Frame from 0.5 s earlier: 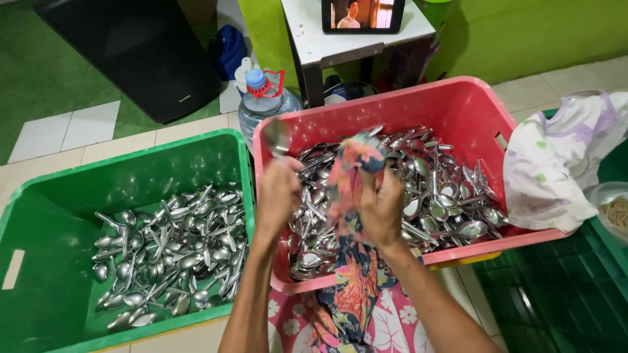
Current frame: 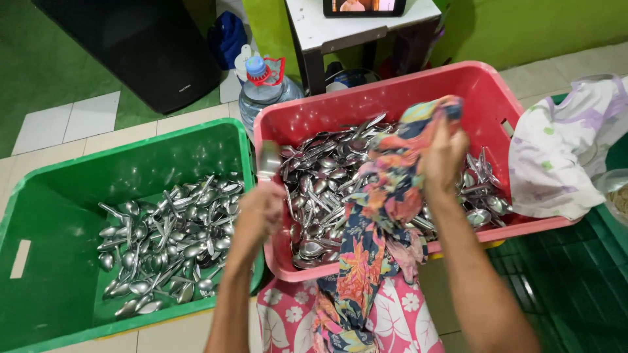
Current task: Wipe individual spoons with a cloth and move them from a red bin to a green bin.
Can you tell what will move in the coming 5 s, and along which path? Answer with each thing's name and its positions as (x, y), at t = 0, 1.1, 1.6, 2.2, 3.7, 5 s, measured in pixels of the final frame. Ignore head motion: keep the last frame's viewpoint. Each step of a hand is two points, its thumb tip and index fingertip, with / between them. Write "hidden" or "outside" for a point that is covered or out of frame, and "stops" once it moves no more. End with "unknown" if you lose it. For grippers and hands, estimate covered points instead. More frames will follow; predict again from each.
floral cloth: (381, 211) (414, 219) (402, 218) (375, 230) (371, 249) (362, 249)
metal spoon: hidden hidden hidden (336, 169) (357, 190) (344, 180)
left hand: (272, 196)/(288, 190) (361, 189)/(350, 189) (331, 180)/(328, 180) (316, 200)/(321, 200) (346, 215)/(353, 227) (345, 208)/(354, 220)
right hand: (444, 116)/(430, 131) (489, 152)/(495, 131) (457, 152)/(449, 148) (380, 138)/(373, 147) (364, 157)/(365, 179) (342, 164)/(345, 180)

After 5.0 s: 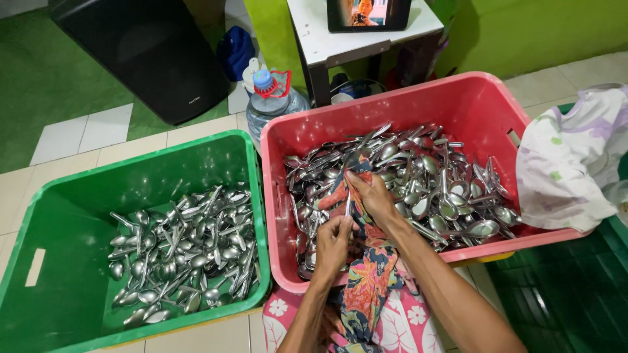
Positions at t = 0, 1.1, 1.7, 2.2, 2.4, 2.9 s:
metal spoon: (349, 191) (359, 181) (339, 177) (319, 176) (340, 178) (347, 193)
left hand: (350, 219)/(360, 231) (340, 207)/(348, 212) (335, 165)/(346, 166) (292, 148)/(303, 154) (307, 177)/(318, 193) (327, 211)/(341, 225)
right hand: (348, 175)/(351, 191) (355, 172)/(355, 185) (330, 186)/(337, 197) (338, 193)/(347, 204) (363, 168)/(367, 180) (357, 176)/(363, 188)

